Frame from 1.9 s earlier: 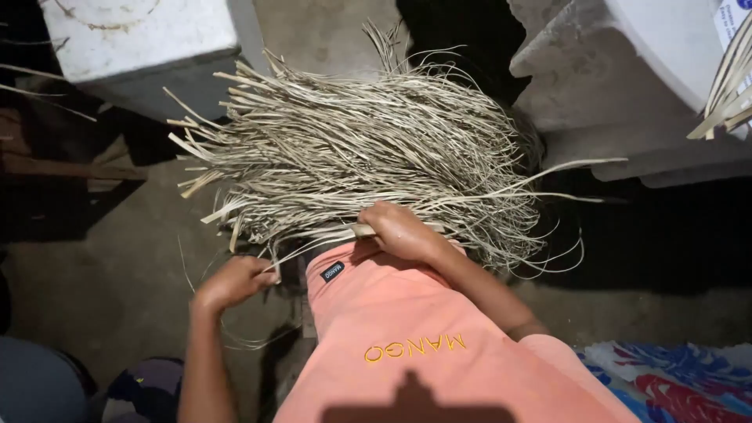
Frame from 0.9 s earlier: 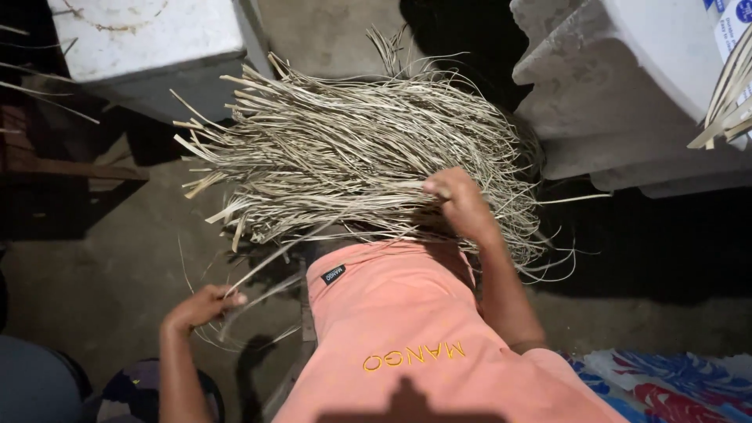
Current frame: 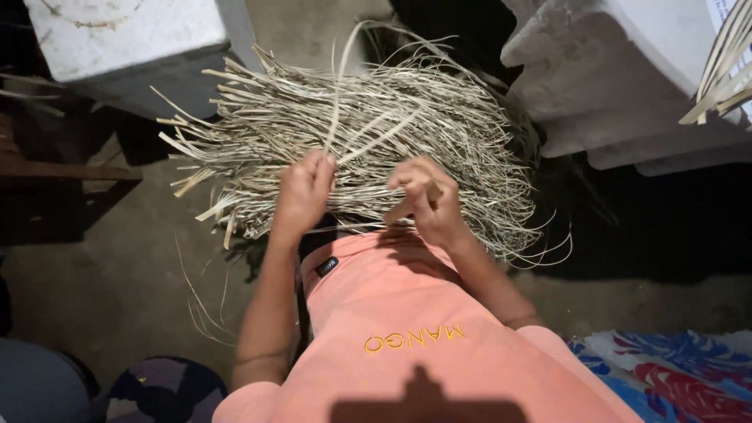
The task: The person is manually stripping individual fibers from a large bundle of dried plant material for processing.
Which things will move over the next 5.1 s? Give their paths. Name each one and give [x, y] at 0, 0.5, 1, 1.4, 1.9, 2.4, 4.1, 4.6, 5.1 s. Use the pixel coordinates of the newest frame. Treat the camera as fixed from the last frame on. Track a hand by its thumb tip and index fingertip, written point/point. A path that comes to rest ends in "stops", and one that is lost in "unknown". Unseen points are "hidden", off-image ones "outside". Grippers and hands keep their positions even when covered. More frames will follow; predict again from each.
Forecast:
flat wooden scraping stick: [415, 201] [432, 196] [406, 240] [431, 190] [419, 198] [407, 200] hidden [404, 219] [434, 194]
small bunch of dried fiber strips: [334, 155] [334, 170] [388, 206] [391, 174] [389, 180] [406, 193] [390, 204] [404, 205] [415, 205]
left hand: [332, 160]/[337, 177] [317, 181]/[333, 181] [398, 207]/[408, 204] [375, 187]/[370, 195] [385, 193]/[373, 208] [394, 212]/[381, 217] [270, 216]/[268, 216] [385, 229]/[371, 238] [397, 234]/[382, 248]
right hand: [407, 186]/[390, 189] [446, 190]/[410, 191] [377, 252]/[377, 245] [418, 149]/[402, 160] [405, 171]/[390, 172] [386, 164]/[404, 190] unknown

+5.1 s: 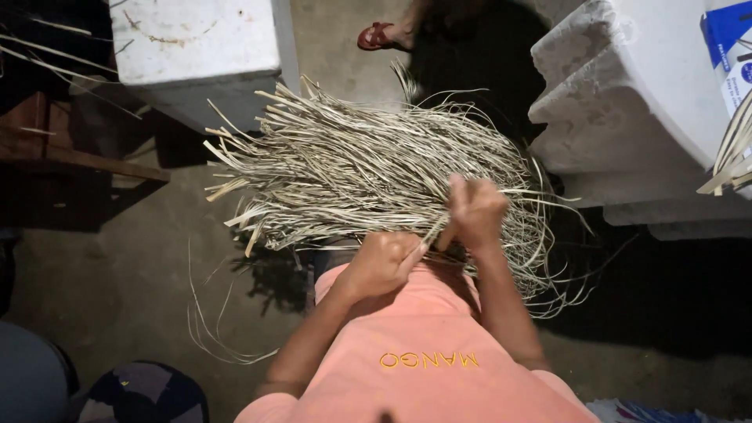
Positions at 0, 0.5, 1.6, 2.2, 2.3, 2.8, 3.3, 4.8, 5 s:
flat wooden scraping stick: [456, 219] [534, 202] [394, 204] [395, 198] [395, 199] [389, 206] [435, 170] [425, 192] [484, 169]
small bunch of dried fiber strips: [439, 226] [439, 218] [393, 196] [390, 191] [389, 192] [389, 195] [405, 198] [406, 200] [417, 204]
left hand: [422, 249]/[405, 261] [326, 257]/[315, 269] [377, 207]/[375, 212] [371, 206]/[374, 203] [370, 207]/[372, 205] [376, 211]/[375, 214] [374, 233]/[379, 241] [380, 226]/[386, 230] [364, 245]/[368, 251]
right hand: [454, 180]/[466, 187] [544, 159]/[553, 184] [377, 170]/[391, 191] [375, 172]/[389, 189] [380, 171]/[392, 188] [371, 175]/[388, 193] [427, 130]/[432, 153] [412, 162]/[415, 188] [482, 129]/[489, 149]

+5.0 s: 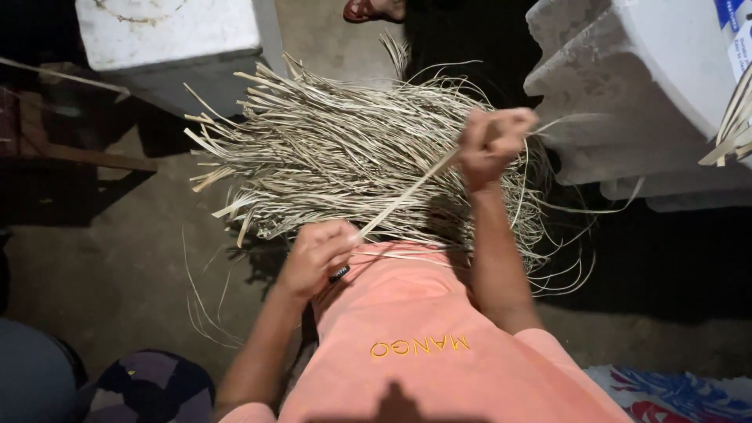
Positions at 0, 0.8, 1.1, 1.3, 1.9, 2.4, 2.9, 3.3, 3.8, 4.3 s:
flat wooden scraping stick: [479, 153] [418, 173] [484, 135] [412, 194] [503, 142] [400, 218] [402, 215] [389, 224] [446, 160] [405, 168]
small bunch of dried fiber strips: [409, 193] [383, 197] [398, 168] [377, 181] [411, 186] [386, 207] [383, 206] [380, 217] [366, 188] [394, 184]
left hand: [355, 238]/[359, 245] [351, 234]/[354, 248] [330, 217]/[328, 239] [347, 205]/[351, 212] [325, 236]/[330, 243] [370, 222]/[370, 234] [370, 222]/[369, 235] [379, 231]/[373, 240] [282, 236]/[283, 244] [389, 195]/[385, 198]
right hand: [476, 110]/[484, 131] [405, 132]/[420, 150] [475, 101]/[475, 123] [402, 180]/[385, 173] [517, 102]/[518, 128] [381, 185]/[369, 182] [387, 190]/[373, 188] [369, 192]/[389, 207] [436, 110]/[442, 145] [387, 152]/[404, 175]

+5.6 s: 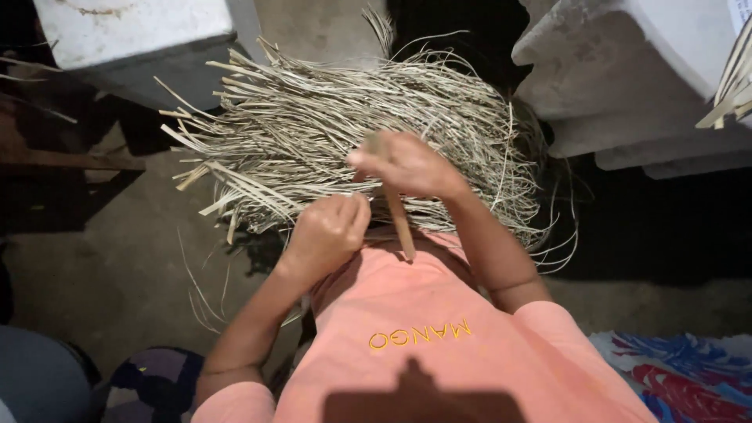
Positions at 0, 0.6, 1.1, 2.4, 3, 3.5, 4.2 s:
flat wooden scraping stick: [392, 197] [392, 196] [461, 143] [399, 164] [443, 149] [456, 150] [435, 155]
small bunch of dried fiber strips: [367, 192] [361, 180] [368, 167] [365, 164] [369, 183] [333, 193] [369, 174]
left hand: [357, 208]/[359, 197] [355, 195]/[355, 184] [287, 212]/[290, 207] [350, 179]/[342, 150] [319, 216]/[322, 218] [320, 207]/[313, 202] [314, 212]/[315, 211]
right hand: [352, 159]/[362, 173] [349, 159]/[360, 185] [460, 103]/[465, 104] [379, 127]/[394, 150] [441, 99]/[454, 116] [446, 106]/[447, 105] [419, 115]/[441, 133]

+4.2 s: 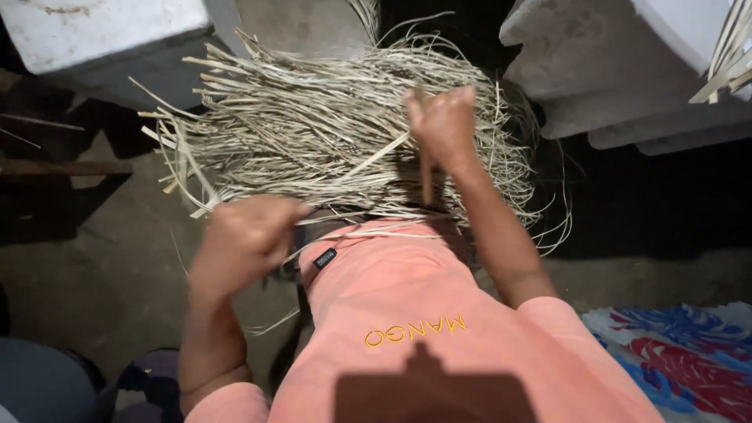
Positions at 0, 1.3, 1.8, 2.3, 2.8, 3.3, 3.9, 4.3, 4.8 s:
flat wooden scraping stick: [423, 147] [377, 171] [495, 109] [366, 206] [498, 121] [363, 201] [402, 157] [436, 137] [387, 143]
small bunch of dried fiber strips: [355, 172] [356, 192] [287, 226] [353, 208] [360, 196] [351, 198] [358, 202] [317, 183] [375, 157]
left hand: [297, 216]/[299, 214] [347, 210]/[348, 216] [231, 264]/[232, 259] [345, 210]/[344, 217] [298, 240]/[303, 245] [353, 208]/[347, 212] [338, 234]/[331, 245] [225, 237]/[222, 229] [374, 178]/[376, 157]
right hand: [404, 107]/[428, 124] [358, 131]/[374, 158] [504, 56]/[505, 80] [342, 176]/[357, 191] [505, 70]/[521, 86] [336, 178]/[361, 195] [379, 118]/[399, 142] [429, 91]/[432, 121] [374, 126]/[393, 145]

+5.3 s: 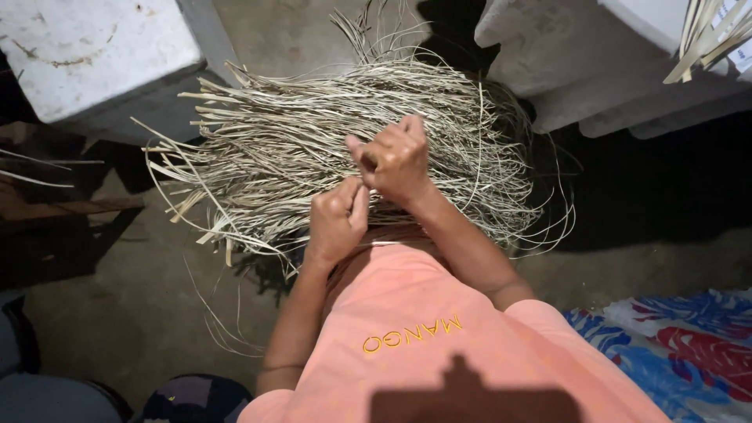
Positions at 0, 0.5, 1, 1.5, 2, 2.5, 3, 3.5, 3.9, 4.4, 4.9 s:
flat wooden scraping stick: [369, 162] [431, 124] [401, 198] [439, 117] [480, 140] [471, 142] [417, 211] [562, 148] [388, 227] [528, 178] [389, 250]
small bunch of dried fiber strips: [361, 179] [382, 212] [361, 204] [385, 205] [332, 223] [353, 208] [370, 213] [368, 185] [334, 239] [353, 206] [321, 212]
left hand: [364, 190]/[365, 199] [359, 252]/[367, 243] [350, 211]/[356, 212] [360, 242]/[366, 254] [325, 244]/[330, 240] [324, 229]/[329, 224] [355, 225]/[360, 210] [253, 238]/[254, 230] [296, 262]/[291, 260] [219, 288]/[221, 278] [259, 267]/[247, 281]
right hand: [351, 141]/[369, 159] [425, 76]/[435, 96] [370, 183]/[371, 192] [419, 91]/[427, 116] [487, 92]/[470, 132] [470, 89]/[487, 116] [394, 200]/[386, 196] [597, 124]/[584, 126] [374, 225]/[376, 230] [520, 185]/[508, 157] [379, 245]/[352, 220]

